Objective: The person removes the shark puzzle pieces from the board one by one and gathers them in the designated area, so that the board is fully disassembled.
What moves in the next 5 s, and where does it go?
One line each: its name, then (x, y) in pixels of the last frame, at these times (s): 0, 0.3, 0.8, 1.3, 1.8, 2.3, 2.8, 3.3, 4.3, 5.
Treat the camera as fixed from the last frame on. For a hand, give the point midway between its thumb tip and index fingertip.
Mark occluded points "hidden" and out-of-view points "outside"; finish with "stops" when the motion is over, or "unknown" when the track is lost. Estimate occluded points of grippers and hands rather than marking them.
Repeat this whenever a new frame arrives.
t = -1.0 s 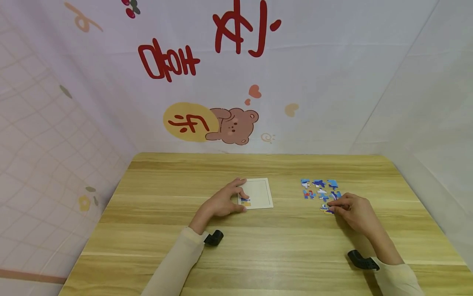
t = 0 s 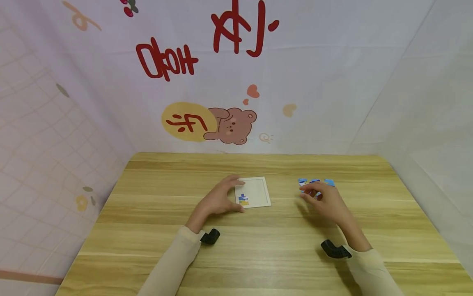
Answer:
blue and yellow puzzle piece: (243, 200) (243, 200) (243, 200) (243, 200) (243, 199) (244, 199) (251, 198) (268, 198) (305, 197) (309, 207)
right hand: (302, 194) (284, 193) (258, 196) (245, 201) (245, 202) (246, 201) (253, 200) (270, 198) (310, 201) (312, 208)

